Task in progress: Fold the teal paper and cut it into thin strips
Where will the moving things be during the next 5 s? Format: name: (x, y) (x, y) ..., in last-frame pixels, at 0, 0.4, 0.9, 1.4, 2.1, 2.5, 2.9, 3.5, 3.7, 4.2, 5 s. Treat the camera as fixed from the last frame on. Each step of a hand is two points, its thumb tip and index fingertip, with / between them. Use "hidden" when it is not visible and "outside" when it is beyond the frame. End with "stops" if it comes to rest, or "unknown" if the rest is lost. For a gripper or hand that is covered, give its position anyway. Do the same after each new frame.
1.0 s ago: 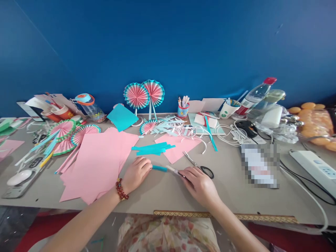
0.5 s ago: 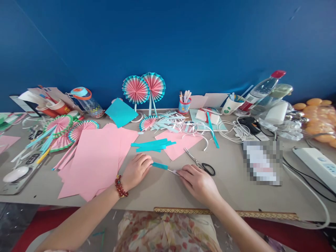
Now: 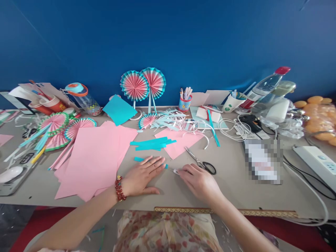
silver craft knife: (183, 176) (182, 176) (181, 176) (180, 176) (180, 179) (178, 179) (176, 178) (174, 179) (173, 178) (172, 178) (172, 174)
right hand: (184, 174)/(179, 173) (184, 175)/(178, 173) (183, 175)/(177, 173) (179, 175)/(175, 173) (179, 177)/(174, 175) (176, 176)/(171, 174) (176, 176)/(170, 173) (172, 176)/(167, 173) (171, 176)/(166, 173) (169, 175)/(165, 173) (171, 173)/(168, 172)

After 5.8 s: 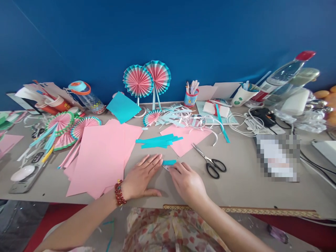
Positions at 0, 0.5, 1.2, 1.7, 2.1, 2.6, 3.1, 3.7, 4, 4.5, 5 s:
left hand: (162, 196)/(165, 160) (155, 194)/(159, 160) (155, 194)/(159, 160) (145, 195)/(153, 164) (145, 197)/(153, 165) (144, 196)/(153, 164) (141, 170)/(150, 156) (146, 169)/(157, 164) stops
right hand: (173, 172)/(169, 170) (173, 171)/(169, 171) (167, 173)/(164, 172) (167, 172)/(164, 171) (166, 173)/(163, 171) (165, 173)/(162, 172) (171, 171)/(167, 172) (170, 171)/(165, 171) (170, 172)/(165, 173) (168, 173)/(162, 174) (166, 174)/(161, 175)

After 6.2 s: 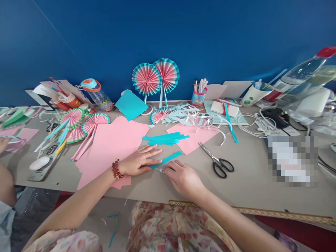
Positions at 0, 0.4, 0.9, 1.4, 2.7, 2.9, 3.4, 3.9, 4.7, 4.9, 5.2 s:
folded teal paper strip: (166, 160) (166, 160) (167, 160) (166, 160) (163, 160) (164, 159) (165, 149) hidden hidden hidden hidden
silver craft knife: (174, 175) (174, 175) (173, 175) (173, 175) (208, 170) (250, 156) (258, 152) stops
bunch of teal paper strips: (165, 139) (165, 139) (165, 139) (165, 139) (165, 139) (165, 139) (165, 139) (169, 142) (168, 140) (168, 137) (167, 131)
left hand: (152, 169)/(164, 162) (152, 170)/(164, 161) (152, 169)/(163, 162) (151, 166)/(163, 161) (157, 167)/(159, 162) (157, 161)/(161, 159) (159, 146)/(164, 145) (159, 146)/(161, 143) (157, 146)/(163, 145) (158, 142)/(163, 138) (162, 136)/(166, 133)
right hand: (169, 173)/(165, 173) (168, 174)/(164, 173) (168, 173)/(164, 173) (168, 174)/(164, 174) (209, 172)/(199, 166) (239, 154)/(234, 147) (222, 160)/(216, 151) (222, 158)/(217, 153) (224, 157)/(219, 153) (224, 158)/(218, 154) (196, 156)/(190, 148)

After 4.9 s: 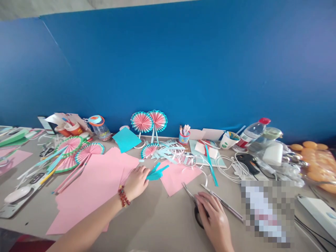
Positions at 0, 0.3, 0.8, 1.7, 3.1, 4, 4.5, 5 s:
bunch of teal paper strips: (154, 174) (155, 168) (156, 162) (154, 163) (150, 164) stops
pink paper sheet: (177, 176) (177, 176) (177, 175) (183, 162) (136, 182) (162, 208) (162, 206) (160, 212)
black-handled scissors: (196, 202) (196, 202) (196, 202) (196, 202) (200, 203) (210, 197) stops
left hand: (145, 179)/(150, 175) (150, 172)/(154, 169) (155, 165)/(157, 167) (151, 167)/(155, 166) (118, 170)/(121, 164) (166, 237)/(171, 202) (143, 209)/(148, 189) (145, 240)/(151, 199)
right hand: (201, 203)/(196, 198) (177, 199)/(172, 189) (174, 196)/(173, 194) (212, 169)/(207, 169) (182, 206)/(177, 196) (172, 214)/(167, 198) (168, 217)/(167, 195) (171, 228)/(174, 196)

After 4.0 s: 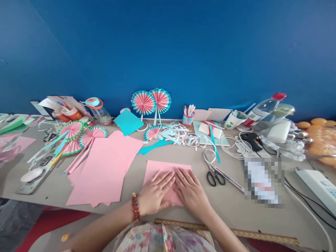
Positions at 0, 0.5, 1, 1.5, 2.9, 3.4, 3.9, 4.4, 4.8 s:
thin roll of white tape: (192, 141) (192, 141) (192, 141) (192, 141) (192, 141) (192, 141) (192, 141) (194, 141) (212, 128)
left hand: (174, 205)/(177, 178) (150, 184)/(154, 168) (154, 208)/(157, 176) (150, 151)/(152, 148) (154, 146)/(155, 147) (152, 140)/(154, 142) (171, 152)/(174, 154) (166, 156)/(169, 157) (167, 150)/(170, 152)
right hand: (177, 187)/(172, 174) (174, 190)/(172, 172) (177, 198)/(179, 172) (178, 192)/(179, 169) (182, 192)/(180, 172) (181, 192)/(180, 172) (187, 184)/(185, 168) (196, 146)/(194, 147) (209, 128)/(211, 132)

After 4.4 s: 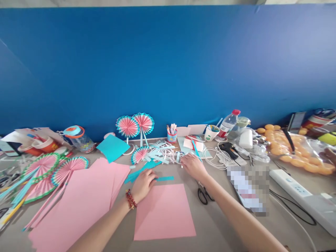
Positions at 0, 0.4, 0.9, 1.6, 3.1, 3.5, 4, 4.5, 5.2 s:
thin roll of white tape: (180, 158) (193, 144) (196, 142) (196, 141) (170, 168) (169, 172) (173, 170) stops
left hand: (155, 179)/(159, 179) (155, 173)/(159, 174) (154, 169)/(157, 171) (174, 148)/(175, 150) (157, 170)/(154, 174) (149, 172)/(148, 176) (143, 175)/(143, 179) (144, 179)/(144, 183) (143, 180)/(144, 184)
right hand: (183, 163)/(181, 165) (191, 145)/(193, 148) (193, 133)/(196, 137) (194, 132)/(196, 135) (170, 175)/(172, 177) (171, 178)/(173, 179) (173, 172)/(174, 176) (172, 174)/(172, 177) (171, 175)/(172, 179)

